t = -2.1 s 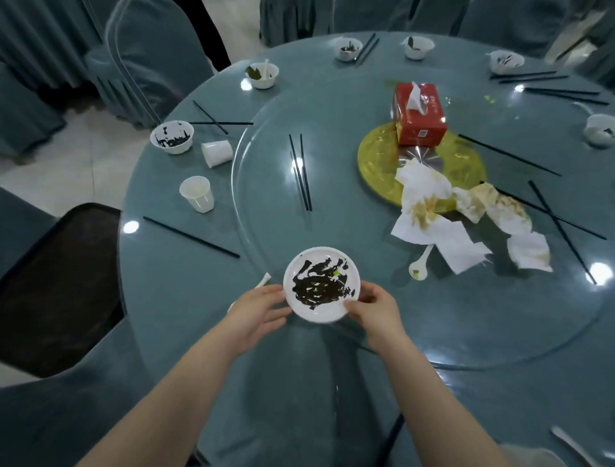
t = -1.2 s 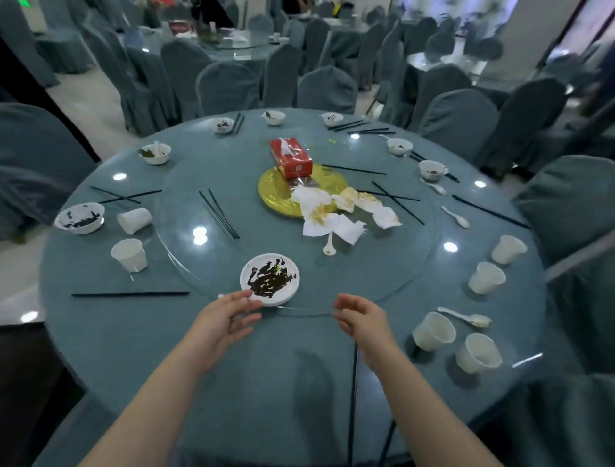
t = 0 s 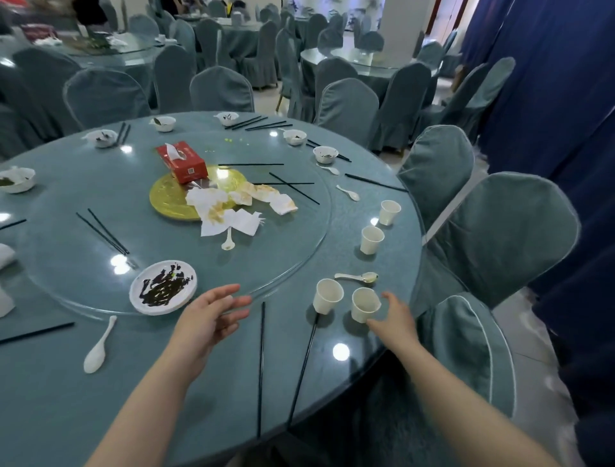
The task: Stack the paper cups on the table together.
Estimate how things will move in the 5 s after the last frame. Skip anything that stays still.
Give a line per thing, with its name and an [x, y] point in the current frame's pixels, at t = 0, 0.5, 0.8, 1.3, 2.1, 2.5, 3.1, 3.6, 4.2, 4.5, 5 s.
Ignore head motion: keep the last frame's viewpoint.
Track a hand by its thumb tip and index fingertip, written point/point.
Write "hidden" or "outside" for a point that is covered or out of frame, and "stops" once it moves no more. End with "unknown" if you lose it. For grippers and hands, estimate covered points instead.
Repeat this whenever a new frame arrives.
white paper cup: [365, 304] [357, 275] [332, 290] [319, 303] [382, 319] [426, 245] [377, 220] [372, 240] [380, 242] [391, 252] [431, 353]
white paper cup: [328, 296] [328, 296] [328, 296] [309, 313] [381, 333] [432, 257] [381, 228] [385, 237] [389, 248] [397, 258] hidden
white paper cup: [371, 240] [371, 240] [371, 240] [371, 240] [371, 240] [371, 240] [371, 240] [378, 246] [388, 254] [397, 266] hidden
white paper cup: [389, 212] [389, 212] [389, 212] [389, 212] [389, 212] [389, 212] [389, 212] [389, 212] [376, 216] [390, 224] [425, 333]
left hand: [230, 297]/[240, 287] [269, 297]/[277, 287] [262, 306]/[269, 295] [293, 337]/[286, 305] [403, 345]/[379, 304] [448, 256]/[436, 233] [398, 223]/[378, 212] [396, 241]/[371, 234] [401, 244]/[386, 234] [413, 250]/[394, 243] [461, 350]/[440, 344]
right hand: [366, 321]/[382, 294] [352, 279]/[361, 260] [327, 302]/[332, 275] [319, 312]/[323, 289] [463, 318]/[458, 310] [540, 254]/[540, 249] [461, 225]/[457, 221] [418, 211]/[412, 204] [382, 215]/[368, 206] [396, 210]/[382, 209] [436, 325]/[404, 320]

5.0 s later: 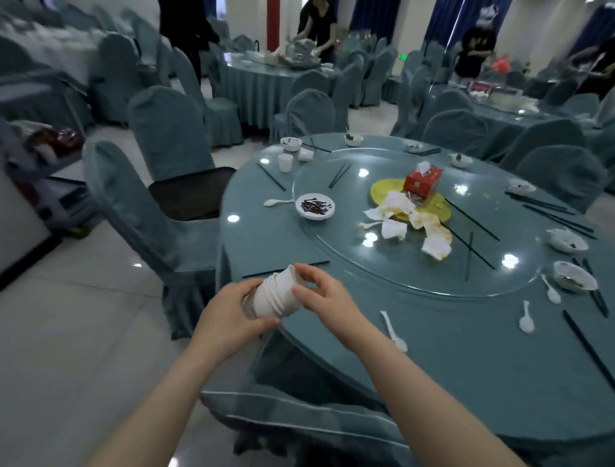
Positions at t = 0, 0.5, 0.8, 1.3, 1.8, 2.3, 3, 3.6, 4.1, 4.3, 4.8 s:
white paper cup: [272, 297] [43, 265] outside outside outside [26, 58] [110, 45] [188, 44] [240, 56] [257, 53] [295, 68]
white paper cup: [286, 288] [63, 253] outside outside outside [29, 48] [114, 38] [192, 38] [247, 51] [264, 49] [303, 64]
left hand: [281, 325]/[271, 283] [56, 288]/[36, 256] outside outside outside [28, 59]/[29, 54] [109, 44]/[115, 45] [185, 42]/[193, 45] [239, 54]/[244, 56] [254, 51]/[262, 55] [293, 67]/[297, 67]
right hand: [290, 288]/[291, 268] [139, 238]/[132, 233] [83, 195]/[77, 189] [56, 126]/[50, 121] [69, 98]/[66, 94] [91, 74]/[89, 73] [146, 59]/[146, 58] [208, 63]/[209, 61] [243, 73]/[245, 72] [259, 77]/[261, 75] [277, 90]/[279, 88]

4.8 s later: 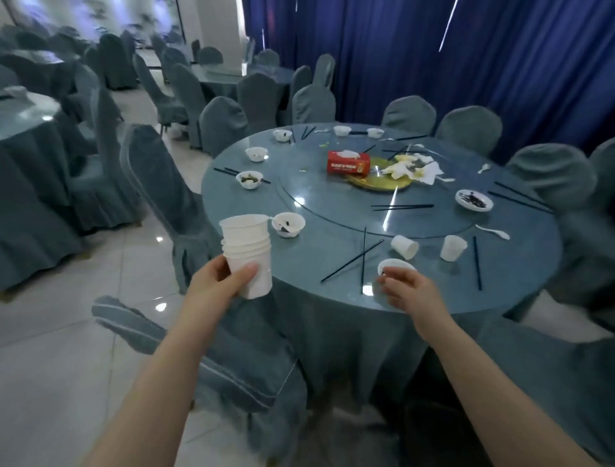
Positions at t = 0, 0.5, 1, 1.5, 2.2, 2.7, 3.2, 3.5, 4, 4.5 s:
white paper cup: [248, 263] [293, 203] [321, 197] [367, 195] [356, 207] [333, 204] [298, 212] [287, 215] [247, 205] [243, 208]
white paper cup: [245, 230] [294, 180] [321, 178] [367, 177] [360, 193] hidden hidden hidden hidden hidden
white paper cup: [405, 246] [405, 246] [405, 243] [464, 228] [422, 209] [352, 188] [312, 200] [298, 199] [254, 188] [249, 189]
white paper cup: [453, 247] [453, 247] [453, 247] [453, 247] [406, 218] [341, 198] hidden hidden hidden hidden
left hand: [254, 263]/[250, 253] [299, 202]/[296, 196] [326, 194]/[324, 191] [372, 192]/[368, 191] [363, 211]/[358, 202] [342, 214]/[335, 197] [308, 220]/[299, 204] [296, 225]/[287, 211] [256, 215]/[246, 202] [249, 215]/[241, 208]
right hand: [385, 280]/[383, 271] [416, 251]/[422, 244] [401, 249]/[415, 240] [454, 231]/[470, 217] [415, 214]/[422, 196] [348, 192]/[350, 173] [338, 185]/[327, 187] [344, 204]/[339, 202] [332, 207]/[329, 204] [340, 228]/[338, 222]

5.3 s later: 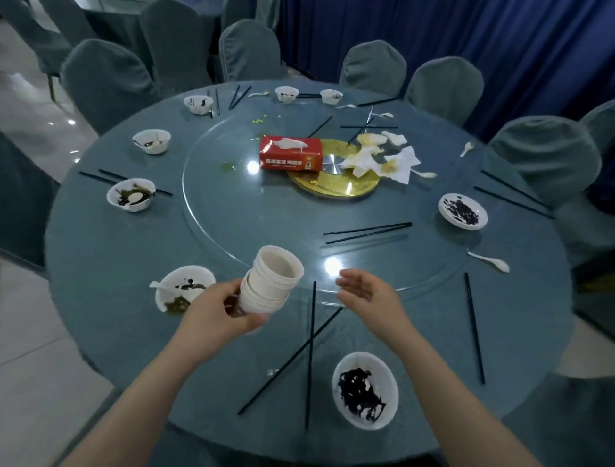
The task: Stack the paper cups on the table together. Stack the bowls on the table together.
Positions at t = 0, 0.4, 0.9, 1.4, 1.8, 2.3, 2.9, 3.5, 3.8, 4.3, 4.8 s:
white paper cup: [262, 292] [369, 243] [444, 232] [449, 220] [449, 220] [449, 220] [449, 220] hidden hidden hidden hidden
white paper cup: [277, 269] [389, 227] [456, 221] [460, 208] [460, 208] [460, 208] [460, 208] hidden hidden hidden hidden
white bowl with dark sauce streaks: [365, 390] [365, 390] [365, 390] [365, 390] [365, 390] [367, 382] [263, 387] [144, 361] [126, 348] [135, 331] [185, 291]
white soup spoon: [173, 290] [173, 290] [173, 290] [173, 290] [173, 290] [173, 290] [173, 290] [173, 290] [182, 290] [190, 258] [234, 293]
left hand: [265, 321]/[263, 293] [377, 261]/[367, 232] [367, 270]/[347, 241] [356, 269]/[342, 242] [316, 288]/[302, 261] [231, 352]/[218, 325] [135, 436]/[135, 407] [104, 381]/[116, 367] [87, 366]/[92, 354] [100, 346]/[103, 338] [159, 299]/[159, 298]
right hand: [337, 294]/[339, 274] [378, 260]/[382, 236] [440, 238]/[457, 224] [446, 230]/[464, 227] [425, 296]/[425, 290] [380, 369]/[387, 368] [287, 383]/[286, 387] [184, 315]/[184, 334] [194, 288]/[189, 286] [193, 273]/[194, 268] [230, 278]/[232, 275]

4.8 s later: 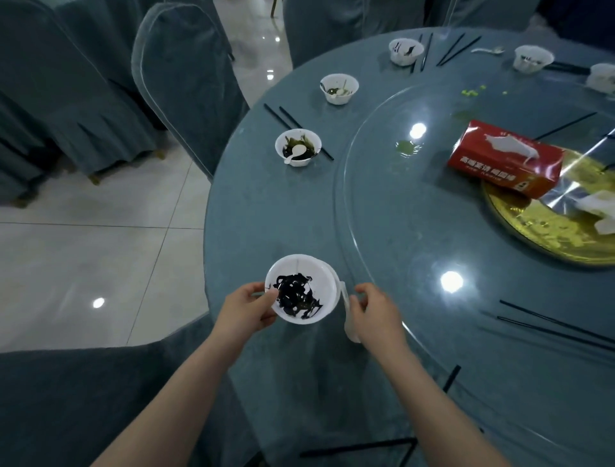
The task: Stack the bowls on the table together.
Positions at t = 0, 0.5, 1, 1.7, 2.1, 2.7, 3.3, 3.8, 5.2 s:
white bowl with dark sauce streaks: [301, 289] [299, 283] [241, 279] outside outside outside outside [147, 49] [274, 88]
left hand: [275, 290]/[276, 287] [286, 299]/[270, 286] [201, 303]/[193, 288] outside outside outside outside [107, 28]/[117, 27] [254, 65]/[258, 65]
right hand: [351, 296]/[354, 291] [325, 290]/[321, 289] [270, 294]/[258, 280] outside outside outside [99, 148]/[98, 140] [243, 146]/[251, 144] [300, 161]/[303, 172]

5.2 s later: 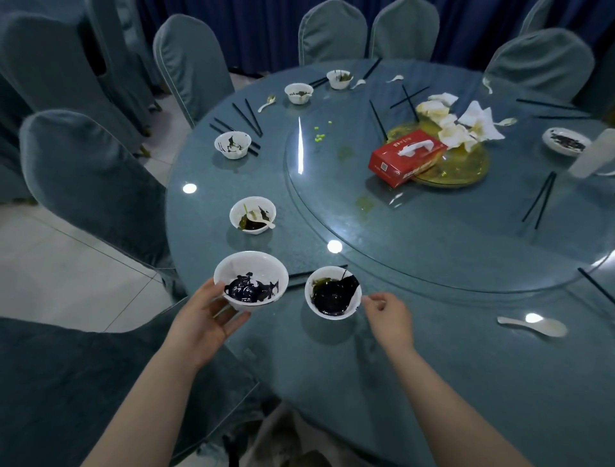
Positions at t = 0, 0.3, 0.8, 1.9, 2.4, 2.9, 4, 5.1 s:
white bowl with dark sauce streaks: [251, 279] [243, 292] [225, 327] hidden hidden hidden outside hidden
white bowl with pooled dark sauce: [332, 293] [315, 290] [239, 294] [134, 276] [146, 269] [148, 272] outside hidden
white bowl with green and dark sauce: [253, 215] [253, 215] [253, 215] [253, 215] [253, 215] [253, 215] [16, 291] outside
white soup spoon: [258, 217] [258, 217] [258, 217] [258, 217] [257, 220] [243, 258] [249, 257] [249, 257]
left hand: [226, 285]/[230, 280] [220, 298]/[222, 282] [210, 312]/[213, 292] [104, 289]/[106, 267] [122, 277]/[123, 263] [126, 281]/[126, 267] outside outside
right hand: [365, 297]/[369, 301] [341, 296]/[338, 291] [273, 292]/[263, 284] [251, 258]/[253, 254] [269, 228]/[271, 233] [267, 237]/[268, 244] [3, 274]/[2, 264] outside

